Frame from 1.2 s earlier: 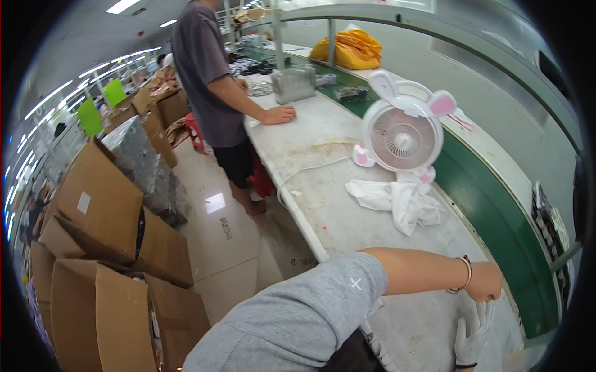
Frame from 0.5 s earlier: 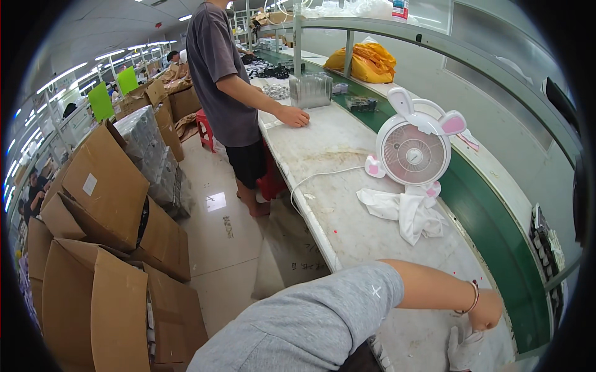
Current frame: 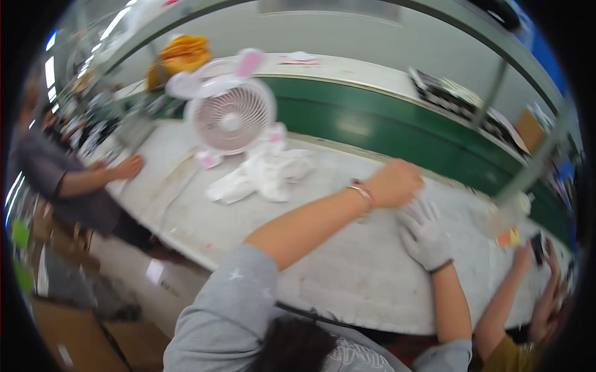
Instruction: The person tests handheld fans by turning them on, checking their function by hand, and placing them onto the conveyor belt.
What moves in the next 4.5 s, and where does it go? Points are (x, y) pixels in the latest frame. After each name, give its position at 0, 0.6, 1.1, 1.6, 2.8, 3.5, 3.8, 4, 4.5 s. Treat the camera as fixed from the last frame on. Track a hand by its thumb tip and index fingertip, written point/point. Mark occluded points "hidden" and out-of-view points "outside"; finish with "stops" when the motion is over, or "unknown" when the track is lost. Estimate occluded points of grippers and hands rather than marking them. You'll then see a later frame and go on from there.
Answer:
left hand: (409, 197)/(412, 191) (409, 205)/(420, 201) (413, 194)/(422, 190) (410, 193)/(415, 193) (416, 197)/(423, 198) (419, 197)/(424, 199) (418, 196)/(423, 197) (416, 200)/(420, 202) (420, 196)/(424, 202)
right hand: (407, 229)/(404, 216) (402, 231)/(403, 219) (404, 225)/(406, 212) (404, 229)/(403, 221) (403, 230)/(403, 220) (398, 230)/(399, 218) (398, 230)/(400, 217) (397, 231)/(398, 218) (473, 230)/(474, 233)

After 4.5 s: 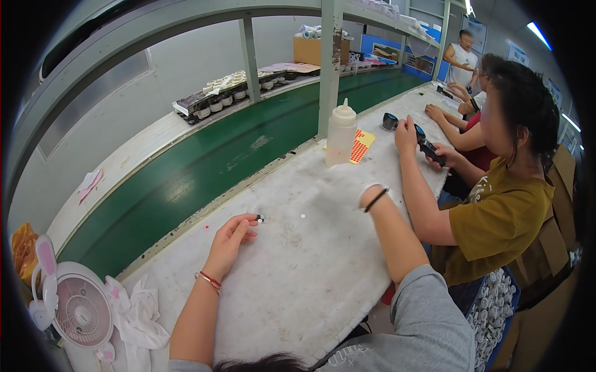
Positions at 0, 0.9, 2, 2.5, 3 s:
left hand: (244, 220)/(254, 218) (255, 228)/(264, 231) (260, 234)/(264, 230) stops
right hand: (317, 187)/(321, 185) (272, 231)/(285, 231) (273, 234)/(284, 234) (272, 233)/(284, 234) (273, 234)/(288, 232)

